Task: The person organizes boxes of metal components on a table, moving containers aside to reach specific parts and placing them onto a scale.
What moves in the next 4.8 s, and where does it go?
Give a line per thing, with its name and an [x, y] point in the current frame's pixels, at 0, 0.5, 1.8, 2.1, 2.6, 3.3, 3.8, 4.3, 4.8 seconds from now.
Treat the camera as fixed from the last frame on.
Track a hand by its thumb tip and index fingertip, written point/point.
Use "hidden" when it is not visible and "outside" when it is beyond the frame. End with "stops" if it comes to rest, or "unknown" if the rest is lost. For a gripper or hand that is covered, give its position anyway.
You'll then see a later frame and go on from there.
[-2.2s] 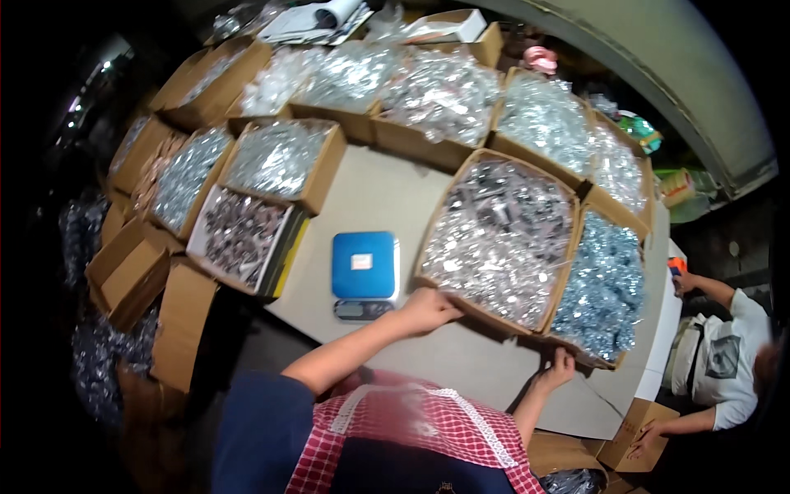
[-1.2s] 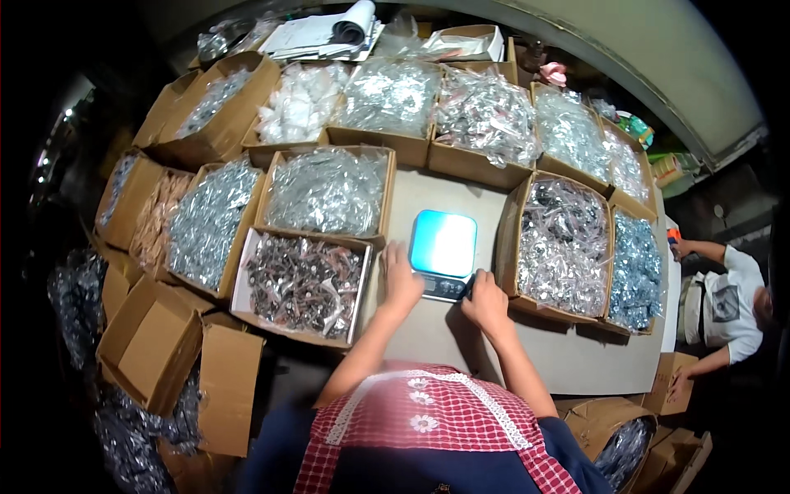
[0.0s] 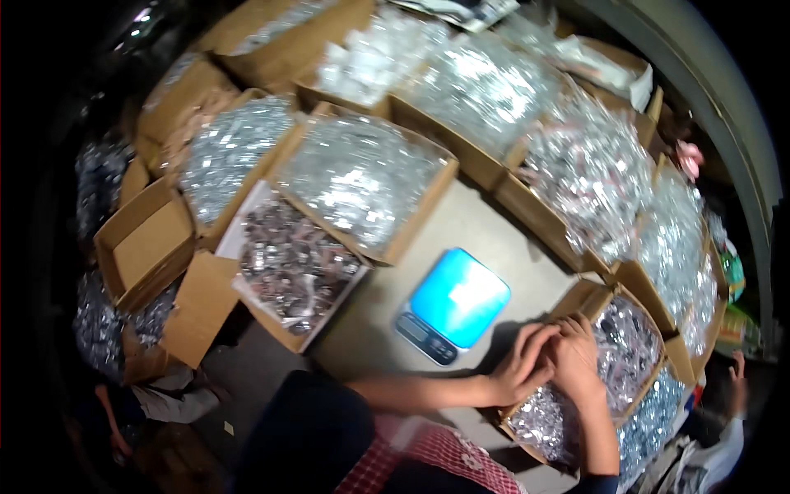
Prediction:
blue digital scale: [453, 305] [453, 305] [453, 305] [458, 307] [447, 323] [467, 340] stops
left hand: [551, 371]/[552, 328] [327, 351]/[262, 303] [311, 345]/[260, 297] [290, 326]/[282, 304] [291, 343]/[283, 316] [318, 281]/[317, 270] [308, 293]/[307, 289] [320, 281]/[319, 274] [325, 272]/[325, 261]
right hand: [546, 355]/[550, 340] [432, 196]/[459, 180] [374, 264]/[410, 250] [442, 286]/[476, 259] [460, 349]/[491, 339] [432, 424]/[455, 414] [459, 436]/[478, 425] [458, 441]/[481, 434] [425, 437]/[448, 431]

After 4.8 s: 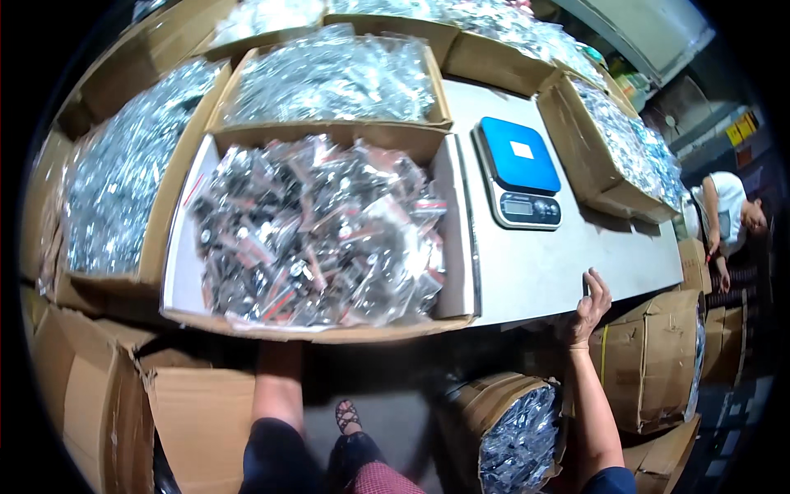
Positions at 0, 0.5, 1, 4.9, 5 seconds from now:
left hand: [312, 312]/[301, 302] [300, 318]/[290, 302] [356, 380]/[358, 365] unknown
right hand: [585, 296]/[587, 274] [571, 296]/[578, 277] [553, 292]/[566, 274] [622, 316]/[624, 303] [621, 314]/[623, 303]

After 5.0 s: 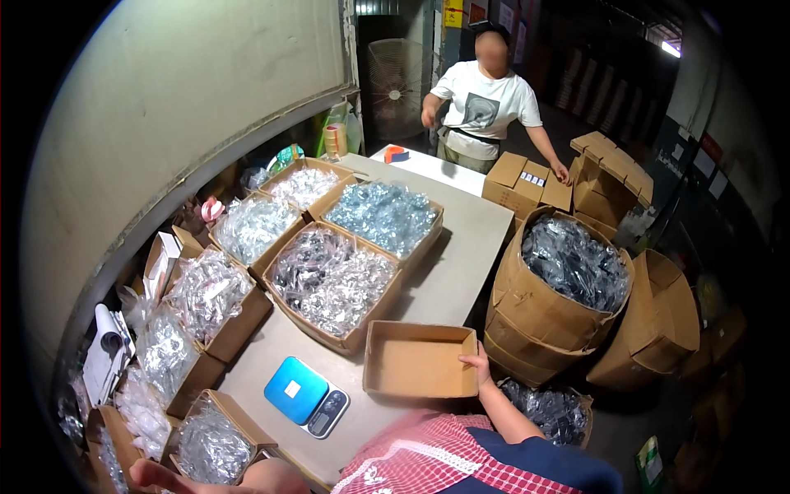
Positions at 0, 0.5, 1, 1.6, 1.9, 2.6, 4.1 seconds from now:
small empty cardboard box: [422, 362] [423, 361] [418, 358] [422, 371] [318, 371] [287, 383] [250, 362]
right hand: [464, 357]/[464, 339] [462, 357]/[461, 336] [466, 353]/[465, 332] [470, 373]/[458, 357] [373, 330]/[365, 333] [317, 337]/[313, 340] [334, 413]/[321, 385]

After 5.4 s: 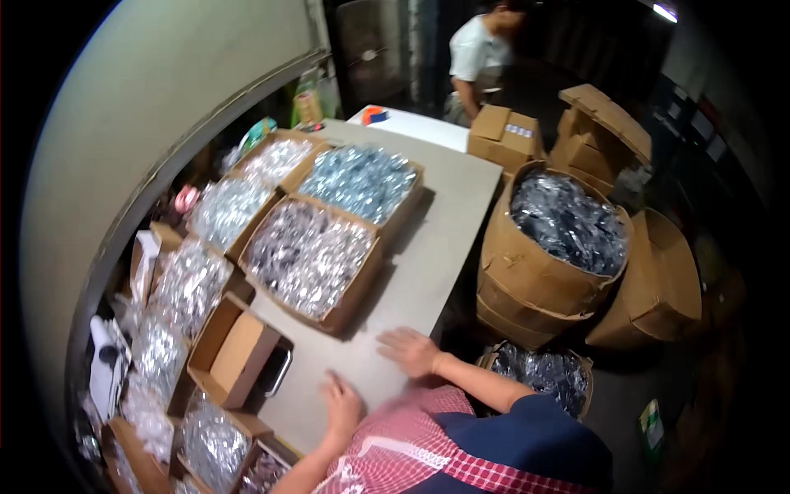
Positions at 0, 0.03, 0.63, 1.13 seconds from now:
left hand: [349, 399]/[336, 384] [357, 397]/[344, 380] [392, 416]/[382, 397] [160, 300]/[163, 298]
right hand: [401, 362]/[382, 351] [402, 361]/[384, 350] [386, 360]/[372, 349] [347, 361]/[332, 354]

